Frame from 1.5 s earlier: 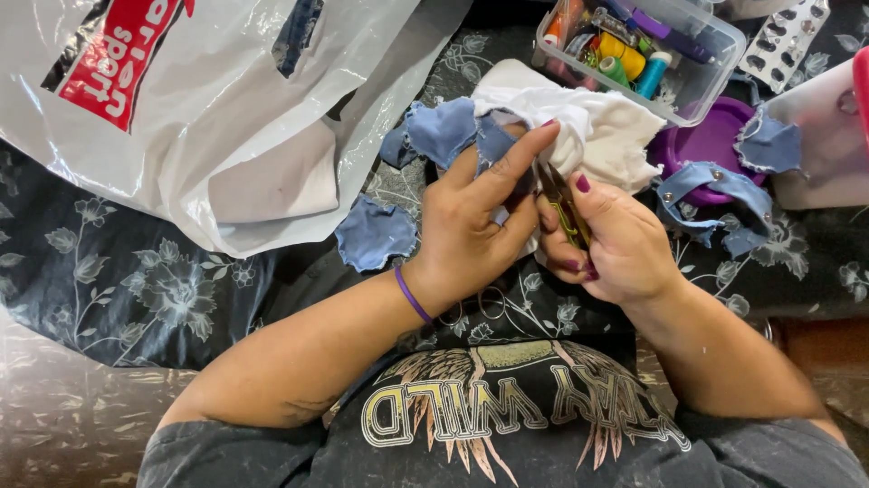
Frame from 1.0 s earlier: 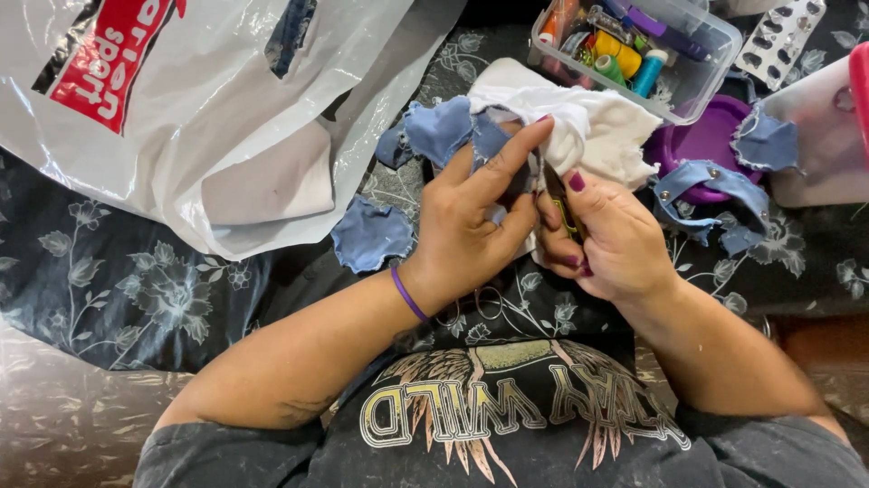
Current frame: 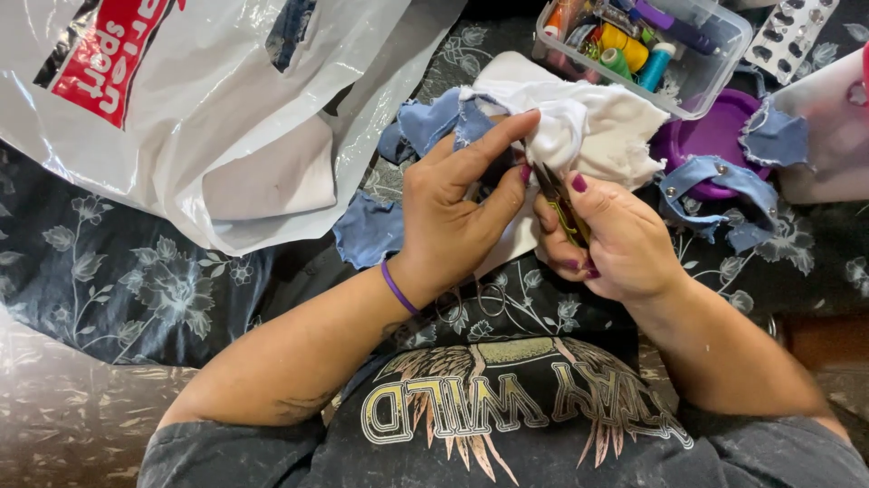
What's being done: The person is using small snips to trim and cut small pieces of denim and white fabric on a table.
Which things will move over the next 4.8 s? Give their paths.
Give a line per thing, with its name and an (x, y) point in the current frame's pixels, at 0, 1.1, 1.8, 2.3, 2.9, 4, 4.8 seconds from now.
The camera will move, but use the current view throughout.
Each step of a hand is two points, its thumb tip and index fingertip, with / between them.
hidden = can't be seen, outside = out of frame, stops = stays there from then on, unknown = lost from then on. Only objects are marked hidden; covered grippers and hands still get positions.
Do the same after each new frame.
left hand: (522, 169)/(527, 121) (520, 172)/(541, 134) (531, 184)/(543, 127) (529, 183)/(539, 120) (533, 170)/(537, 130) (522, 169)/(531, 142) (526, 170)/(530, 141)
right hand: (571, 177)/(551, 225) (571, 176)/(550, 221) (593, 163)/(558, 213) (590, 165)/(559, 217) (580, 175)/(554, 220) (568, 180)/(550, 223) (576, 180)/(550, 225)

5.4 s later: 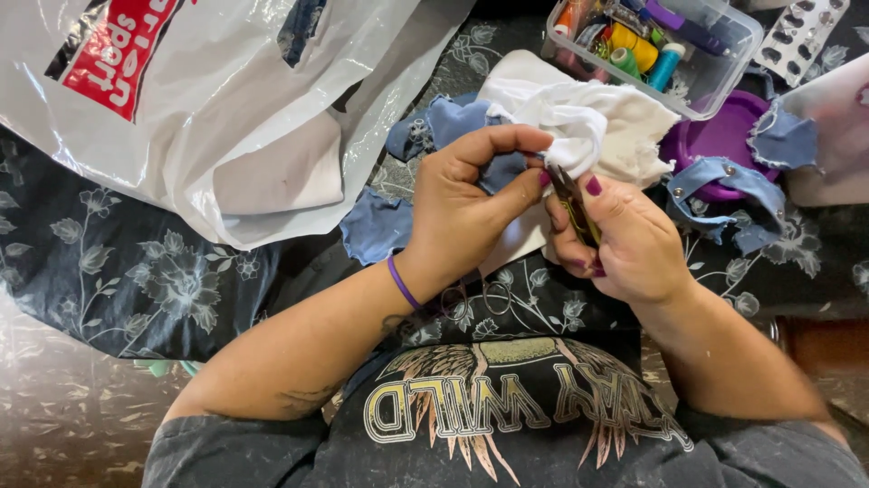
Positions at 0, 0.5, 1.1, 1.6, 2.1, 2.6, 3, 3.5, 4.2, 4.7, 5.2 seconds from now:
small yellow-handled thread snips: (573, 203) (568, 205) (570, 204) (565, 203) (566, 205) (567, 198) (568, 199) (616, 169) (637, 169) (646, 168) (650, 156)
white fabric with attached denim: (534, 127) (531, 127) (534, 125) (529, 125) (528, 125) (529, 126) (541, 130) (557, 136) (552, 140) (556, 137) (561, 137)
left hand: (543, 171)/(545, 142) (536, 168)/(538, 139) (539, 165)/(538, 138) (538, 161)/(530, 132) (544, 163)/(536, 135) (547, 168)/(543, 138) (540, 169)/(539, 130) (553, 185)/(556, 138) (553, 175)/(511, 160) (561, 183)/(495, 187) (552, 177)/(487, 179)
right hand: (590, 176)/(561, 223) (586, 177)/(558, 225) (587, 178)/(559, 223) (581, 177)/(550, 226) (581, 177)/(551, 225) (584, 170)/(551, 221) (582, 165)/(557, 217) (557, 164)/(577, 184) (580, 148)/(592, 185) (590, 141)/(600, 181) (600, 143)/(603, 183)

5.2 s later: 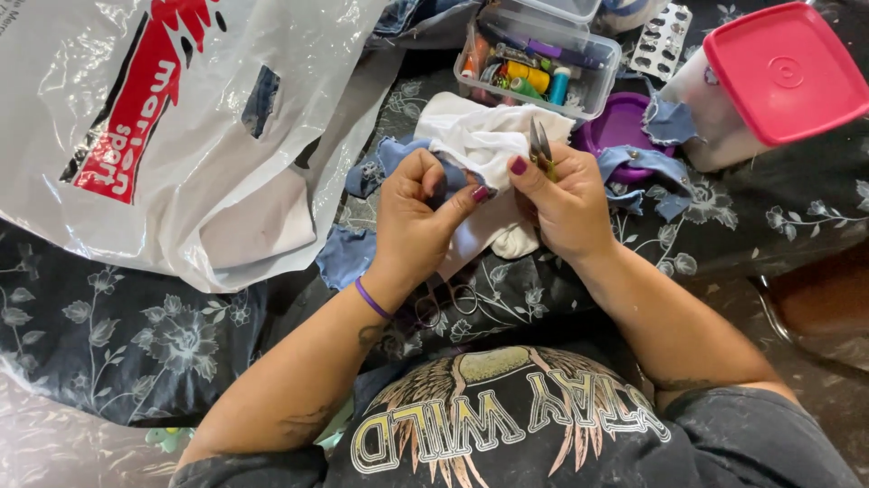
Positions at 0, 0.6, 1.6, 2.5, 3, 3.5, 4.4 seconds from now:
small yellow-handled thread snips: (542, 152) (518, 169) (497, 208) (501, 203) (512, 193) (492, 206) (500, 201)
white fabric with attached denim: (474, 152) (466, 156) (443, 152) stops
left hand: (477, 185)/(426, 196) (488, 191)/(470, 157) (457, 175)/(439, 149) (464, 183)/(462, 161) (453, 184)/(457, 151) (452, 184)/(453, 151) (455, 186)/(460, 156)
right hand: (502, 150)/(514, 180) (500, 178)/(513, 207) (503, 182)/(484, 226) (509, 179)/(494, 220) (519, 172)/(506, 215) (501, 181)/(488, 224) (507, 178)/(497, 218)

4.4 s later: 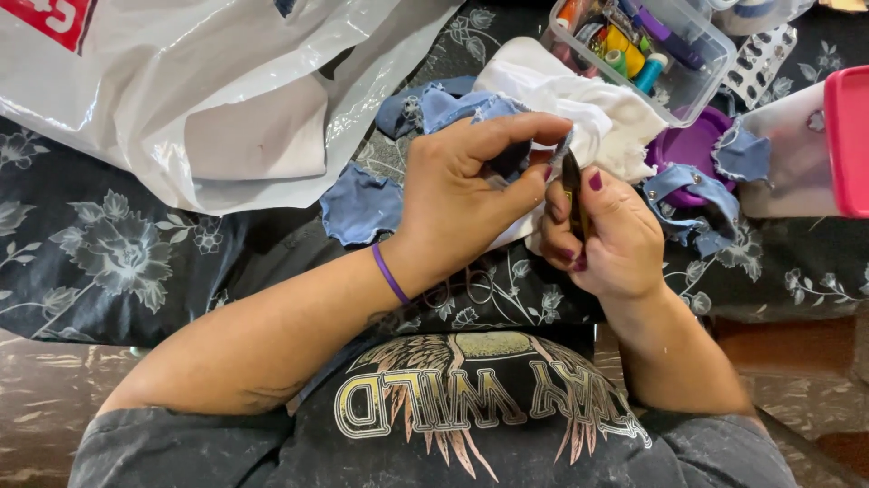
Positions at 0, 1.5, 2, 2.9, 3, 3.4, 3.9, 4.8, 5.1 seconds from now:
left hand: (536, 162)/(562, 129) (546, 167)/(569, 125) (545, 176)/(571, 124) (542, 172)/(566, 119) (544, 174)/(568, 120) (550, 183)/(574, 130) (540, 174)/(565, 116) stops
right hand: (596, 170)/(561, 212) (599, 169)/(555, 210) (606, 166)/(565, 206) (602, 169)/(559, 207) (604, 169)/(559, 206) (615, 158)/(574, 202) (593, 166)/(559, 212) stops

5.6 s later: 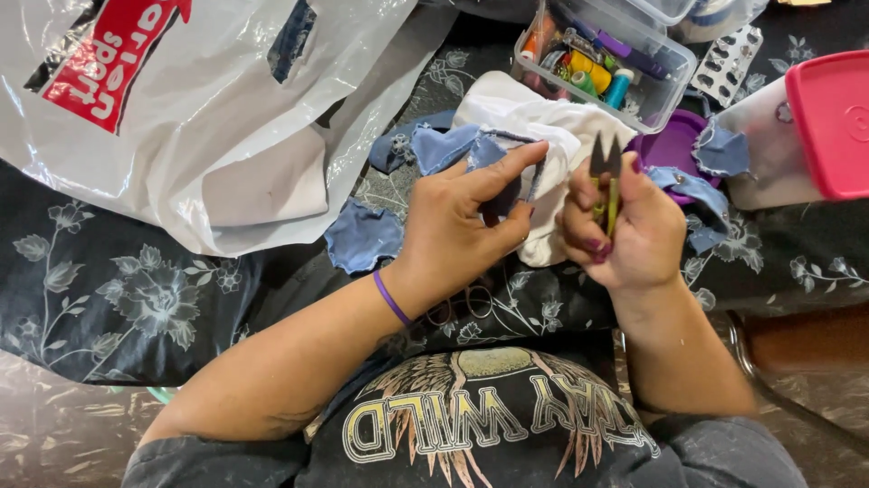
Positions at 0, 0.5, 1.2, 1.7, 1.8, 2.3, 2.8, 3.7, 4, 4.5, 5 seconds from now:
small yellow-handled thread snips: (606, 183) (600, 199) (554, 199) (553, 200) (553, 200) (571, 202) (605, 192) (557, 200) stops
left hand: (522, 201)/(541, 151) (532, 214)/(556, 165) (527, 193)/(540, 145) (521, 196)/(541, 146) (521, 197)/(542, 147) (525, 201)/(549, 149) (527, 206)/(547, 152) (525, 196)/(537, 142) stops
right hand: (628, 160)/(584, 205) (554, 198)/(567, 191) (575, 183)/(537, 214) (577, 181)/(537, 214) (576, 182)/(537, 213) (600, 172)/(550, 218) (554, 203)/(564, 196) (574, 181)/(541, 214) (584, 181)/(551, 224) stops

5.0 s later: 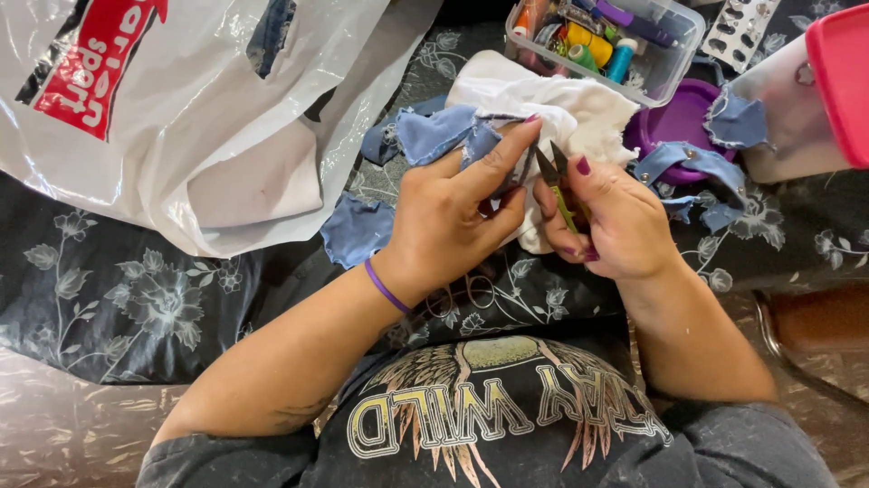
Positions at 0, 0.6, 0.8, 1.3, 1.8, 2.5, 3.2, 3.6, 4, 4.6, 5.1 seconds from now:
small yellow-handled thread snips: (557, 186) (569, 174) (568, 177) (557, 183) (566, 178) (558, 182) (564, 180) (569, 179) (561, 181) (567, 176) (611, 153)
right hand: (582, 156)/(543, 209) (597, 147)/(552, 196) (595, 150)/(553, 203) (583, 156)/(542, 209) (592, 149)/(549, 203) (584, 154)/(542, 205) (588, 150)/(553, 204) (585, 151)/(560, 204) (578, 154)/(550, 206) (592, 145)/(552, 199) (635, 127)/(589, 181)

